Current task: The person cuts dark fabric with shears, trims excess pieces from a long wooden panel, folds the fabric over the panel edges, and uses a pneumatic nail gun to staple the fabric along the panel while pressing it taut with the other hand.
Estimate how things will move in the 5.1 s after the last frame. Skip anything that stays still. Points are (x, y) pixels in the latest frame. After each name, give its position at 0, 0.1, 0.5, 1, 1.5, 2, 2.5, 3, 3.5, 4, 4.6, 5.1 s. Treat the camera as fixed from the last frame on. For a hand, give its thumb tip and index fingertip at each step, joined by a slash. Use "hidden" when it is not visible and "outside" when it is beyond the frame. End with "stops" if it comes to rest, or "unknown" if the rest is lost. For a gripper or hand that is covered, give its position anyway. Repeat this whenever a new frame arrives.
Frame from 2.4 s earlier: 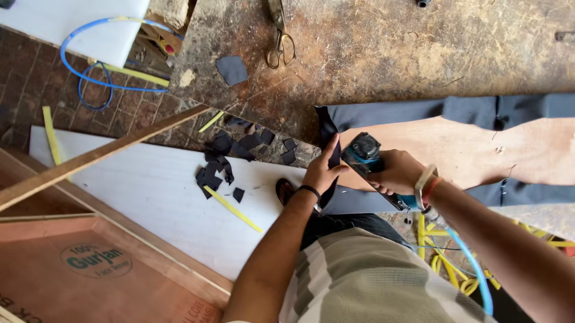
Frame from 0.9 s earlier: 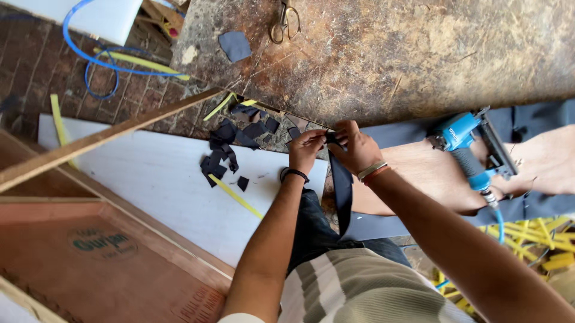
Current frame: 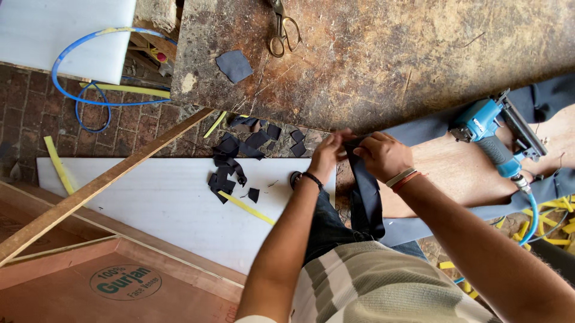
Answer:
blue pneumatic staple gun: (490, 135) (490, 135) (490, 135) (490, 135) (479, 126) (377, 146) (377, 167) (416, 153) (499, 88) (476, 98) stops
long wooden panel edged with dark fabric: (458, 170) (460, 168) (463, 158) (488, 158) (495, 162) (477, 165) (481, 172) (491, 156) (495, 102) (437, 97) (434, 95) (430, 99)
left hand: (339, 133)/(350, 132) (336, 137)/(356, 134) (341, 142)/(354, 130) (356, 134)/(349, 135) (369, 135)/(345, 142) (370, 142)/(344, 138) (380, 173)/(348, 148) (388, 192)/(371, 176) (325, 171)/(330, 163) (335, 175)/(343, 156) (334, 174)/(339, 157) (334, 170)/(337, 154)
right hand: (357, 148)/(364, 148) (357, 147)/(365, 148) (362, 135)/(369, 140) (429, 145)/(430, 132) (462, 141)/(489, 119) (386, 157)/(399, 158) (398, 171)/(407, 173) (414, 166)/(413, 143) (450, 115)/(451, 86) (334, 177)/(326, 178) (319, 184)/(315, 188) (324, 172)/(317, 179)

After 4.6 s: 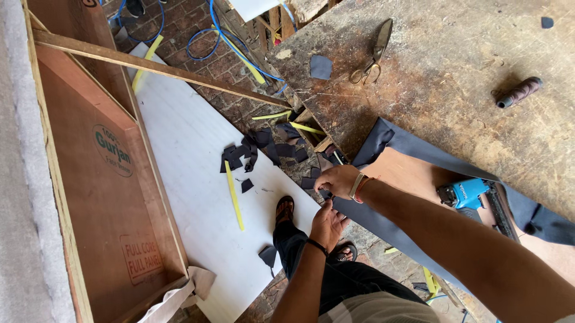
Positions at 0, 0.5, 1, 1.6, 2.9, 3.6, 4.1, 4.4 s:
blue pneumatic staple gun: (473, 199) (473, 199) (473, 199) (473, 199) (473, 199) (348, 203) (340, 203) (342, 208)
long wooden panel edged with dark fabric: (445, 193) (440, 194) (437, 193) (434, 206) (452, 219) (467, 224) (469, 227) (468, 230)
left hand: (329, 199)/(342, 195) (332, 196)/(343, 191) (332, 196)/(337, 197) (340, 199)/(338, 185) (345, 204)/(348, 207) stops
right hand: (315, 187)/(310, 189) (325, 185)/(316, 185) (326, 193)/(324, 191) (348, 204)/(334, 202) (455, 226)/(500, 204) (355, 218)/(363, 217) (358, 217)/(370, 224) (355, 223)/(367, 231)

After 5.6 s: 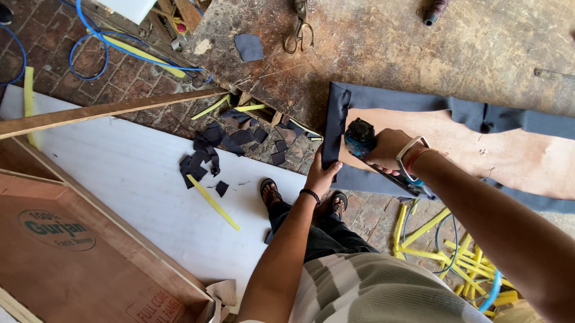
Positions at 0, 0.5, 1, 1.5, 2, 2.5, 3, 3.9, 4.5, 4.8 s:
blue pneumatic staple gun: (367, 145) (335, 151) (342, 162) (347, 170) (451, 197) (528, 219) (505, 176) (452, 129) (462, 148) (503, 166)
long wooden panel edged with dark fabric: (458, 145) (450, 145) (437, 150) (436, 154) (462, 159) (497, 159) (466, 148) (456, 154) stops
large brass-handled shears: (300, 24) (300, 24) (300, 24) (300, 24) (300, 24) (300, 24) (300, 24) (300, 24) (296, 16) (350, 79)
left hand: (342, 161)/(328, 141) (347, 164)/(327, 139) (335, 194)/(326, 154) (328, 195)/(333, 179) (327, 181)/(323, 162) (351, 175)/(341, 155) (381, 183)/(405, 165) (324, 71)/(318, 59) (304, 33)/(295, 33) (362, 88)/(355, 85)
right hand: (367, 161)/(379, 168) (343, 166)/(358, 171) (348, 177)/(361, 183) (349, 188)/(360, 195) (430, 197)/(433, 209) (504, 213)/(503, 221) (490, 189)/(492, 174) (436, 151)/(445, 126) (450, 176)/(458, 147) (483, 192)/(499, 170)

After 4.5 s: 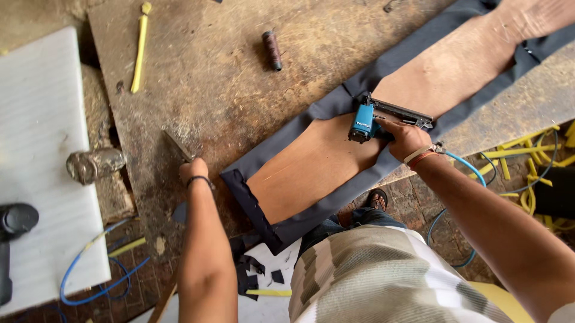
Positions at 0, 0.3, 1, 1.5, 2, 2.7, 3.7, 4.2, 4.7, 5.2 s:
blue pneumatic staple gun: (377, 121) (423, 96) (447, 70) stops
large brass-handled shears: (184, 153) (255, 159) (394, 103) (434, 126) (428, 155) (429, 157) (390, 115) (393, 125) (476, 96) outside
left hand: (199, 159)/(195, 162) (268, 159)/(262, 159) (407, 112)/(408, 118) (389, 130)/(377, 127) (377, 125)/(376, 126) (369, 129)/(369, 132) (344, 98)/(344, 99) (348, 102)/(347, 104) (409, 121)/(406, 122) (536, 90)/(531, 82)
right hand: (394, 142)/(377, 118) (433, 123)/(426, 96) (437, 130)/(410, 131) (458, 148)/(460, 152) (448, 170)/(462, 178) (447, 177)/(460, 182) (399, 128)/(415, 140) (398, 142)/(416, 154) (477, 118)/(484, 137) outside

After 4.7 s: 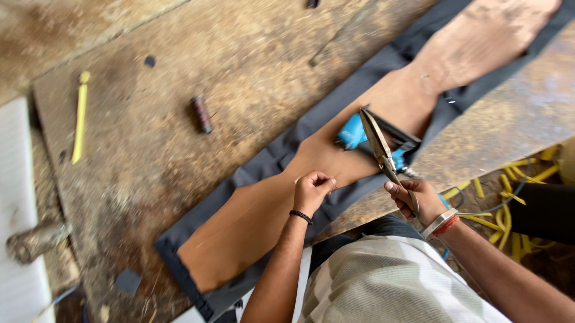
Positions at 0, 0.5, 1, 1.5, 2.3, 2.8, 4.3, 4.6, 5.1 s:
large brass-handled shears: (385, 161) (508, 136) (497, 134) (483, 124) (463, 95) (438, 84) outside outside outside
left hand: (334, 180)/(332, 181) (450, 148)/(448, 138) (440, 66)/(435, 71) (420, 78)/(423, 81) (392, 57)/(386, 57) (391, 63)/(387, 62) outside outside outside
right hand: (388, 184)/(398, 201) (506, 164)/(511, 181) (498, 158)/(509, 172) (483, 146)/(498, 160) (469, 119)/(479, 138) (438, 106)/(450, 122) outside outside outside

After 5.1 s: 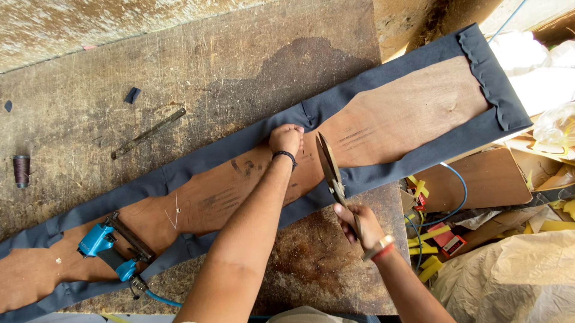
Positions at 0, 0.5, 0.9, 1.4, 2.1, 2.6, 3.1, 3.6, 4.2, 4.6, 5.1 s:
blue pneumatic staple gun: (111, 248) (111, 248) (111, 248) (111, 248) (111, 248) (111, 248) (111, 248) (111, 248) (130, 254) (107, 253) (275, 284)
long wooden panel edged with dark fabric: (243, 184) (243, 184) (243, 184) (243, 184) (243, 184) (243, 184) (243, 184) (243, 184) (243, 184) (243, 184) (249, 195)
large brass-handled shears: (336, 186) (321, 179) (294, 207) (201, 255) outside (54, 292) (46, 233) (43, 171) stops
left hand: (303, 125)/(306, 127) (301, 135)/(304, 138) (245, 214)/(247, 214) (156, 270)/(154, 272) outside outside (27, 313)/(31, 304) outside (49, 241)/(54, 238) (101, 243)/(106, 240) (177, 197)/(167, 169)
right hand: (336, 207)/(343, 224) (318, 200)/(328, 215) (297, 229)/(310, 240) (205, 279)/(225, 281) outside (56, 312)/(70, 312) (39, 255)/(51, 257) (24, 217)/(32, 204) (120, 271)/(139, 249) (98, 262)/(119, 256) (261, 287)/(286, 275)

